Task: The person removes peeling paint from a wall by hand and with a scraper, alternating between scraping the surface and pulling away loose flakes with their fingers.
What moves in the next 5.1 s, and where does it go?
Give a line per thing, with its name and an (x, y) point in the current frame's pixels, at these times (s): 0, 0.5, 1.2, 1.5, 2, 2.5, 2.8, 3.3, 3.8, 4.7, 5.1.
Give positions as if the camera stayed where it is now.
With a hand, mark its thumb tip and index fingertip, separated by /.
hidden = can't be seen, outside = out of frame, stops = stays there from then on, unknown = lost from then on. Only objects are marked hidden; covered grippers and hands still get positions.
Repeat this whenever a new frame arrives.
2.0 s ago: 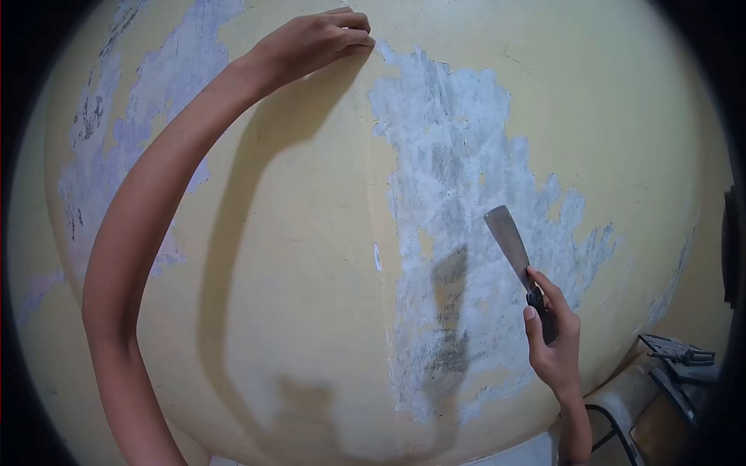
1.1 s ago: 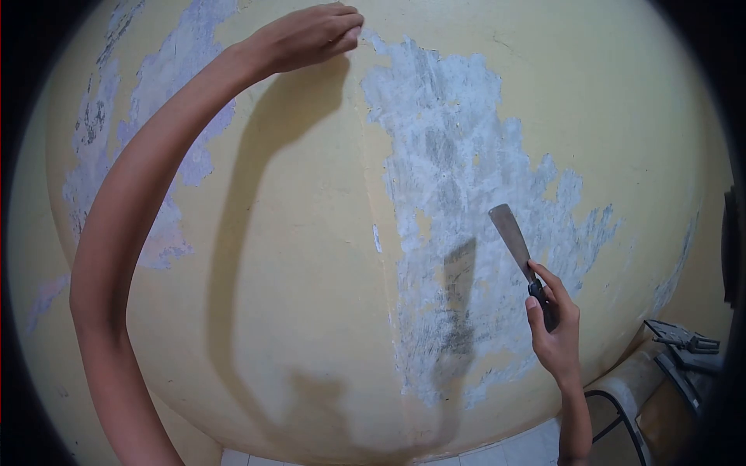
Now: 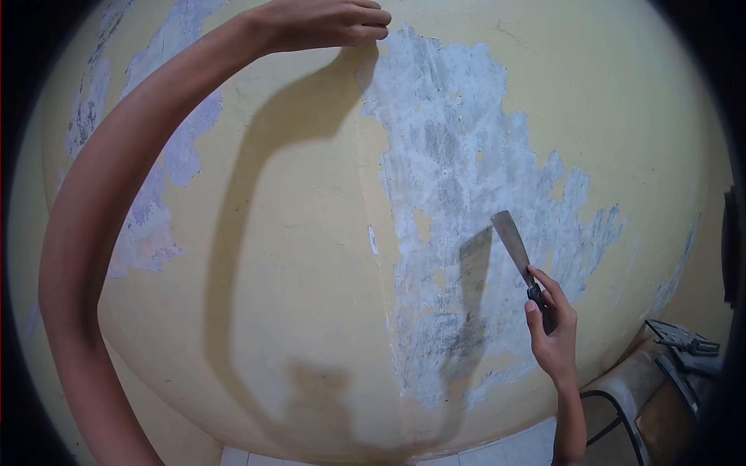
metal paint scraper with black handle: (526, 270) (520, 273) (524, 270) (525, 270) (532, 258) (385, 57) (358, 69) (352, 58) (362, 55) (477, 55) (602, 225)
left hand: (356, 35)/(368, 29) (348, 35)/(343, 26) (351, 34)/(367, 30) (365, 39)/(368, 30) (325, 48)/(319, 42) (307, 17)/(305, 0) (290, 21)/(292, 2) (289, 31)/(289, 10) (293, 33)/(294, 10) (349, 31)/(351, 27) (364, 22)/(361, 19)
right hand: (530, 303)/(532, 268) (525, 302)/(526, 269) (528, 298)/(530, 266) (528, 300)/(530, 268) (536, 291)/(539, 256) (403, 96)/(392, 69) (374, 100)/(373, 76) (369, 102)/(372, 78) (372, 90)/(378, 76) (482, 89)/(481, 63) (599, 247)/(600, 221)

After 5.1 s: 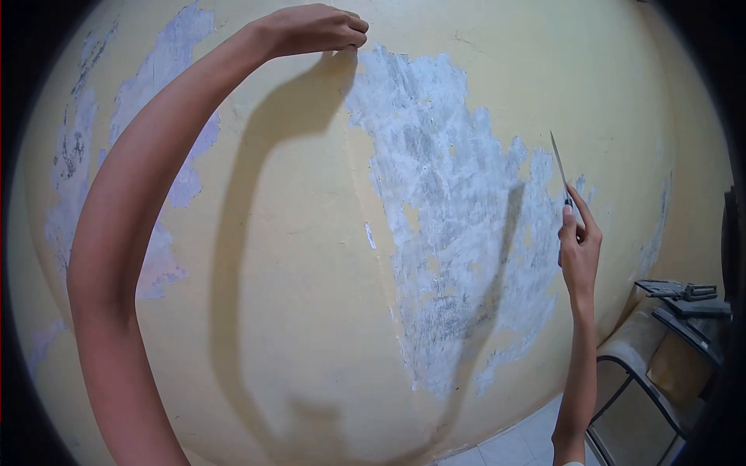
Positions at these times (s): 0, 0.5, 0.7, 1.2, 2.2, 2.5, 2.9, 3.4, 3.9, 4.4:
metal paint scraper with black handle: (567, 189) (566, 199) (564, 191) (550, 187) (545, 196) (548, 202) (544, 202) (418, 87) (408, 85) (403, 76)
left hand: (344, 45)/(341, 42) (340, 31)/(344, 26) (342, 26)/(336, 18) (351, 27)/(339, 21) (346, 38)/(354, 33) (348, 51)/(349, 38) (336, 33)/(354, 18) (326, 43)/(332, 25) (325, 41)/(324, 23) (320, 40)/(319, 21)
right hand: (568, 207)/(565, 187) (569, 214)/(566, 198) (569, 207)/(565, 191) (559, 209)/(554, 188) (551, 217)/(545, 197) (554, 223)/(549, 205) (548, 221)/(545, 200) (434, 113)/(426, 92) (417, 106)/(412, 93) (416, 100)/(414, 88)

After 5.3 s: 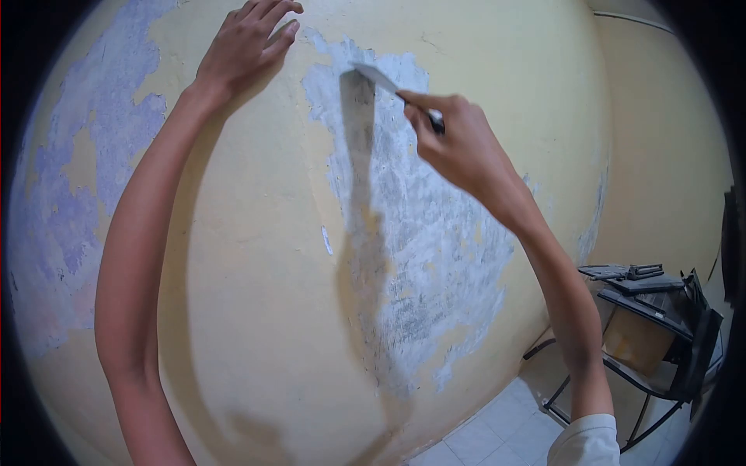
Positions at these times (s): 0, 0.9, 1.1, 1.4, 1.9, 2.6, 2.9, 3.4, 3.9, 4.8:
metal paint scraper with black handle: (397, 92) (409, 82) (417, 77) (404, 89) (406, 93) (411, 92) (411, 73) (416, 73) (407, 74) (474, 250)
left hand: (296, 22)/(290, 10) (295, 29)/(290, 18) (291, 29)/(286, 17) (290, 27)/(285, 18) (290, 27)/(284, 18) (288, 30)/(283, 20) (288, 28)/(283, 19) (291, 34)/(292, 18) (289, 44)/(285, 31) (391, 49)/(392, 47)
right hand: (415, 107)/(407, 96) (428, 102)/(415, 90) (432, 97)/(420, 87) (422, 106)/(408, 95) (428, 118)/(419, 121) (431, 110)/(418, 100) (430, 92)/(416, 80) (429, 96)/(419, 86) (424, 99)/(414, 95) (490, 271)/(479, 250)

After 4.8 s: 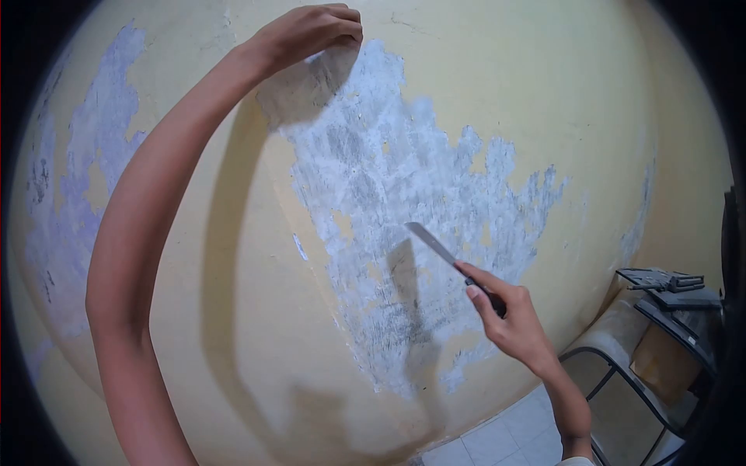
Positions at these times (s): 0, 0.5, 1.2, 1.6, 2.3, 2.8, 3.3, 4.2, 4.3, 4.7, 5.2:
metal paint scraper with black handle: (455, 263) (500, 241) (490, 240) (491, 239) (492, 239) (491, 239) (502, 238) (503, 243) (502, 242) (497, 225) (408, 88)
left hand: (349, 40)/(352, 37) (338, 39)/(353, 29) (341, 40)/(345, 34) (347, 39)/(348, 28) (337, 44)/(348, 37) (341, 39)/(341, 31) (352, 33)/(353, 18) (350, 15)/(347, 11) (341, 21)/(340, 15) (356, 66)/(376, 52) (343, 353)/(351, 349)
right hand: (471, 290)/(463, 263) (517, 263)/(506, 244) (508, 257)/(495, 241) (509, 256)/(496, 241) (508, 258)/(496, 241) (508, 258)/(495, 241) (518, 258)/(505, 242) (517, 262)/(505, 245) (517, 261)/(505, 244) (505, 248)/(497, 226) (413, 117)/(412, 99)

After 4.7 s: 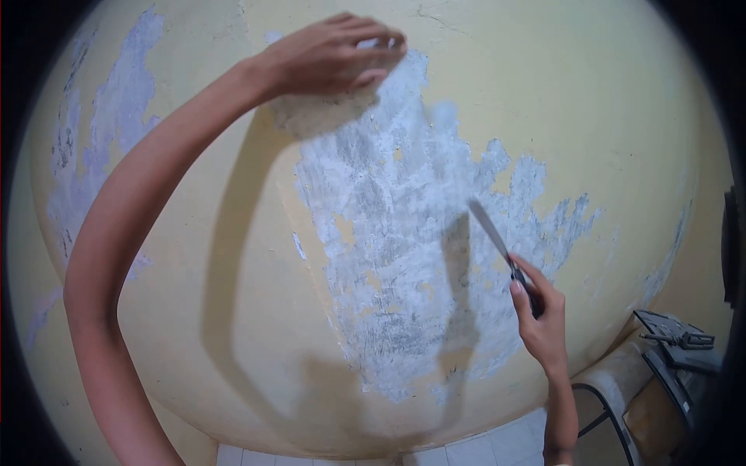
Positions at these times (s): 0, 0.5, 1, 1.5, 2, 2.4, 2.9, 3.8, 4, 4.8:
metal paint scraper with black handle: (508, 256) (423, 92) (393, 110) (412, 142) (415, 136) (404, 145) (401, 152) (396, 150) (397, 152) (413, 141)
left hand: (374, 61)/(396, 47) (326, 356)/(334, 355) (279, 364)/(270, 347) (298, 359)/(279, 341) (297, 363)/(284, 346) (296, 364)/(285, 348) (296, 364)/(284, 347) (297, 366)/(287, 350) stops
right hand: (511, 284)/(509, 257) (424, 127)/(428, 104) (410, 123)/(415, 106) (419, 169)/(427, 149) (409, 168)/(423, 160) (404, 170)/(409, 166) (408, 182)/(409, 183) (397, 168)/(414, 151) (399, 182)/(409, 169) (418, 159)/(428, 146)

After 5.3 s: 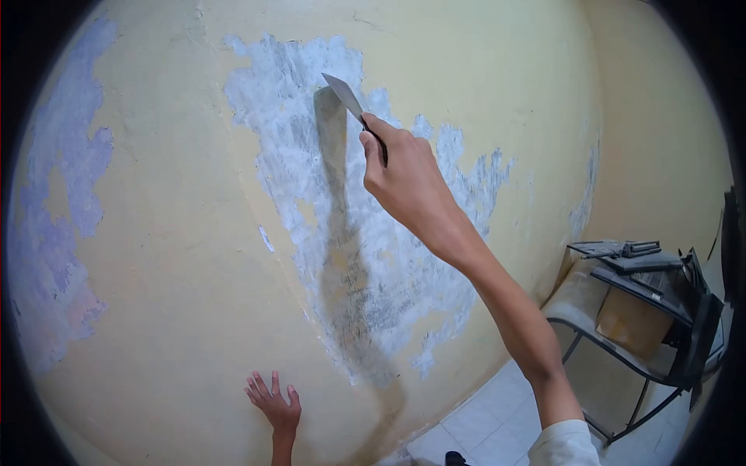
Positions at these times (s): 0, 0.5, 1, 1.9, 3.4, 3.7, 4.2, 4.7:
metal paint scraper with black handle: (360, 115) (380, 94) (388, 87) (519, 140) (429, 181) (423, 156) (413, 160) (477, 251)
right hand: (372, 127)/(371, 114) (391, 111)/(384, 117) (390, 113)/(384, 112) (527, 159)/(522, 142) (444, 210)/(433, 180) (434, 187)/(428, 158) (424, 191)/(417, 163) (485, 272)/(480, 253)

